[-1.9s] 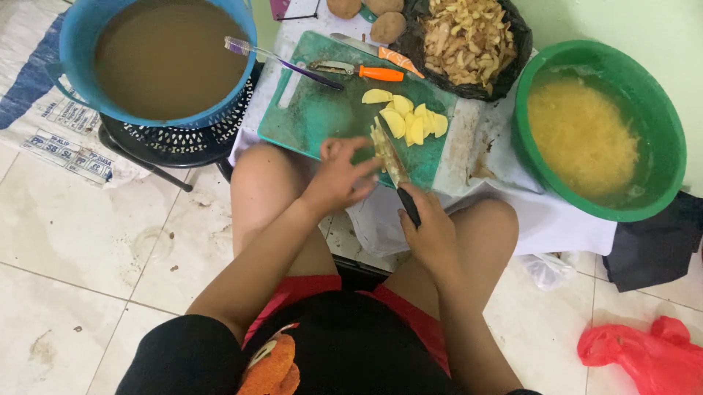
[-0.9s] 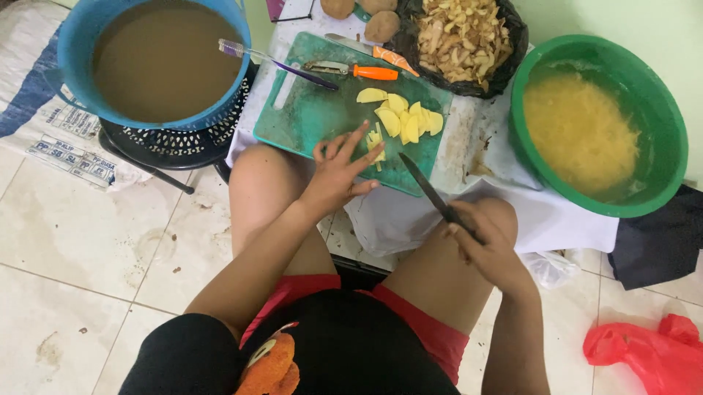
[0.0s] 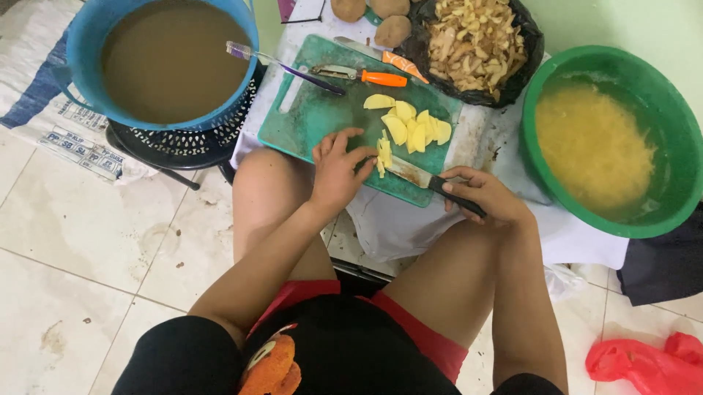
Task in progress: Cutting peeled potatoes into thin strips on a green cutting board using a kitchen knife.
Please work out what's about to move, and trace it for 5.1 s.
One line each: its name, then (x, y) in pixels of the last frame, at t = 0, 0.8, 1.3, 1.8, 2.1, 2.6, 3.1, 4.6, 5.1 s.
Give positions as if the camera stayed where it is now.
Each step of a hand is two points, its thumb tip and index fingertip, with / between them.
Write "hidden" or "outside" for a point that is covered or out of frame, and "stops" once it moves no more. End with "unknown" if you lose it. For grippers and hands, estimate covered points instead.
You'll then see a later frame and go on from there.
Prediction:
black-handled kitchen knife: (428, 182) (450, 178) (436, 179) (436, 194) (437, 192) (607, 151) (620, 181) (393, 192) (393, 192)
bunch of thin potato strips: (383, 154) (405, 151) (391, 151) (389, 170) (389, 165) (586, 104) hidden hidden hidden
left hand: (373, 158)/(375, 155) (371, 157)/(379, 151) (369, 154)/(379, 146) (370, 167)/(373, 166) (367, 152)/(377, 148) (369, 154)/(373, 145) (374, 146)/(379, 139) (376, 172)/(380, 155) (379, 173)/(379, 163)
right hand: (451, 187)/(440, 181) (469, 187)/(462, 178) (453, 186)/(446, 180) (459, 199)/(449, 191) (462, 199)/(451, 190) (627, 165)/(624, 161) (638, 185)/(635, 194) (397, 220)/(399, 192) (399, 216)/(396, 184)

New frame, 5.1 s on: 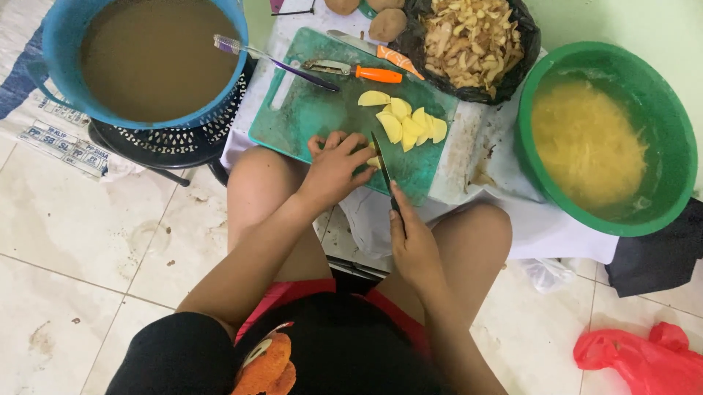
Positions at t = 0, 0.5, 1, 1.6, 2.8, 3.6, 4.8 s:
right hand: (395, 211)/(392, 178) (398, 229)/(393, 200) (397, 217)/(393, 188) (403, 227)/(397, 198) (397, 218)/(394, 187) (399, 223)/(397, 193) (396, 217)/(392, 187)

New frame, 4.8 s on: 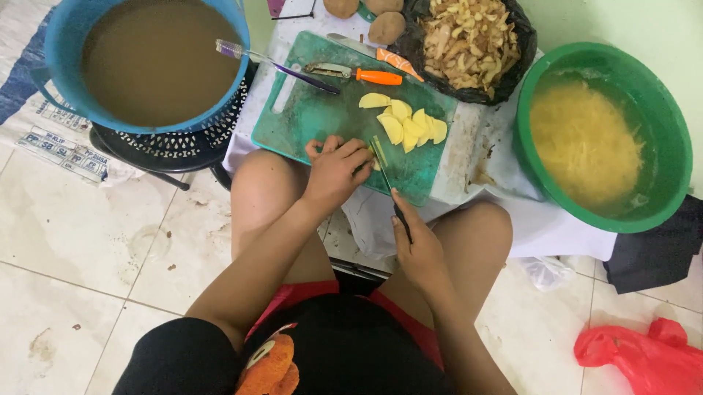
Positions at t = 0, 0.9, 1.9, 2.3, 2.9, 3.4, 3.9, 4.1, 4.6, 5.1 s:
black-handled kitchen knife: (391, 191) (390, 190) (383, 181) (392, 191) (390, 190) (379, 179) (383, 189) (378, 181) (408, 186) (410, 204)
left hand: (374, 157)/(373, 155) (376, 156)/(373, 157) (373, 159)/(371, 161) (377, 156)/(359, 167) (364, 163)/(364, 159) (368, 162)/(366, 159) (365, 165)/(366, 162) (366, 162)/(363, 161) (368, 162)/(373, 158) (371, 156)/(373, 156)
right hand: (398, 218)/(393, 189) (398, 218)/(393, 189) (390, 210)/(386, 182) (402, 220)/(395, 190) (394, 216)/(391, 186) (386, 208)/(382, 180) (391, 215)/(386, 186) (385, 210)/(382, 182) (416, 210)/(412, 183) (425, 218)/(415, 197)

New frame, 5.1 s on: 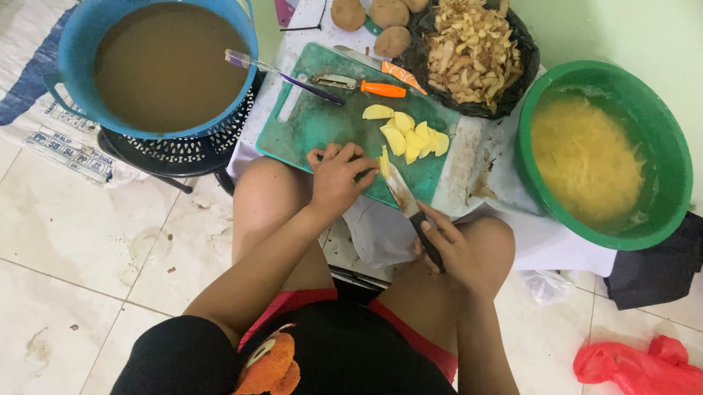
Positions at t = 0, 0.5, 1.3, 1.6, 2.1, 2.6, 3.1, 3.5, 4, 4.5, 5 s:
black-handled kitchen knife: (412, 211) (548, 174) (586, 186) (522, 209) (424, 222) (599, 162) (600, 182) (522, 191) (434, 206) (412, 184) (395, 189)
potato slice cut into strips: (384, 162) (548, 99) hidden hidden hidden hidden hidden hidden hidden hidden hidden
single thin potato strip: hidden (394, 185) (394, 178) (391, 178) (391, 182) (601, 99) hidden hidden hidden hidden hidden
potato slice cut into strips: hidden (394, 135) (394, 135) (394, 135) (394, 135) (394, 135) (392, 138) (387, 138) (366, 162) stops
left hand: (375, 162)/(378, 162) (368, 164)/(369, 155) (386, 200)/(391, 190) (386, 196)/(389, 176) (392, 191)/(390, 172) (383, 175)/(384, 168) (391, 153)/(391, 129) (382, 148)/(382, 152) (372, 155)/(369, 155) (368, 160)/(373, 141) (373, 171)/(370, 160)
right hand: (426, 225)/(417, 203) (561, 196)/(561, 167) (593, 222)/(592, 192) (529, 216)/(526, 191) (446, 234)/(434, 218) (596, 190)/(612, 165) (591, 196)/(595, 168) (513, 200)/(518, 171) (428, 215)/(424, 194) (424, 205)/(424, 182) (402, 215)/(399, 188)

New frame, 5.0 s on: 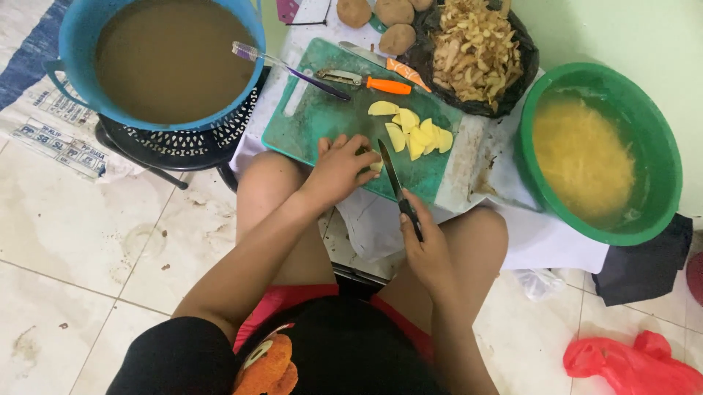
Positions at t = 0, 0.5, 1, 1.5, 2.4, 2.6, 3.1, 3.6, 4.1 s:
black-handled kitchen knife: (400, 192) (389, 179) (397, 195) (398, 198) (394, 196) (389, 185) (393, 193) (392, 198) (391, 192)
right hand: (407, 218)/(404, 191) (394, 201)/(390, 178) (403, 218)/(399, 195) (405, 221)/(400, 196) (400, 220)/(396, 195) (396, 211)/(393, 187) (398, 218)/(396, 193) (399, 222)/(394, 198) (397, 213)/(393, 189)

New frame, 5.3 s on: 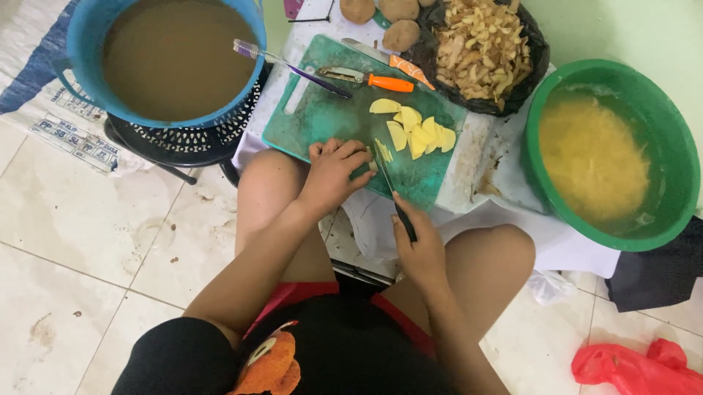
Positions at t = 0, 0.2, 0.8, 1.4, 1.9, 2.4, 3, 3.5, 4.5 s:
black-handled kitchen knife: (393, 193) (389, 195) (386, 185) (387, 192) (384, 191) (386, 191) (403, 187) (423, 202) (591, 187)
left hand: (373, 170)/(371, 160) (372, 170)/(371, 162) (373, 170)/(371, 162) (371, 171)/(369, 163) (371, 171)/(371, 164) (372, 170)/(367, 165) (372, 168)/(367, 164) (374, 164)/(372, 158) (382, 116)/(384, 106)
right hand: (398, 220)/(395, 194) (395, 220)/(393, 195) (391, 208)/(388, 186) (392, 215)/(389, 190) (391, 216)/(386, 193) (390, 214)/(389, 190) (409, 210)/(408, 186) (440, 209)/(429, 192) (596, 202)/(597, 186)

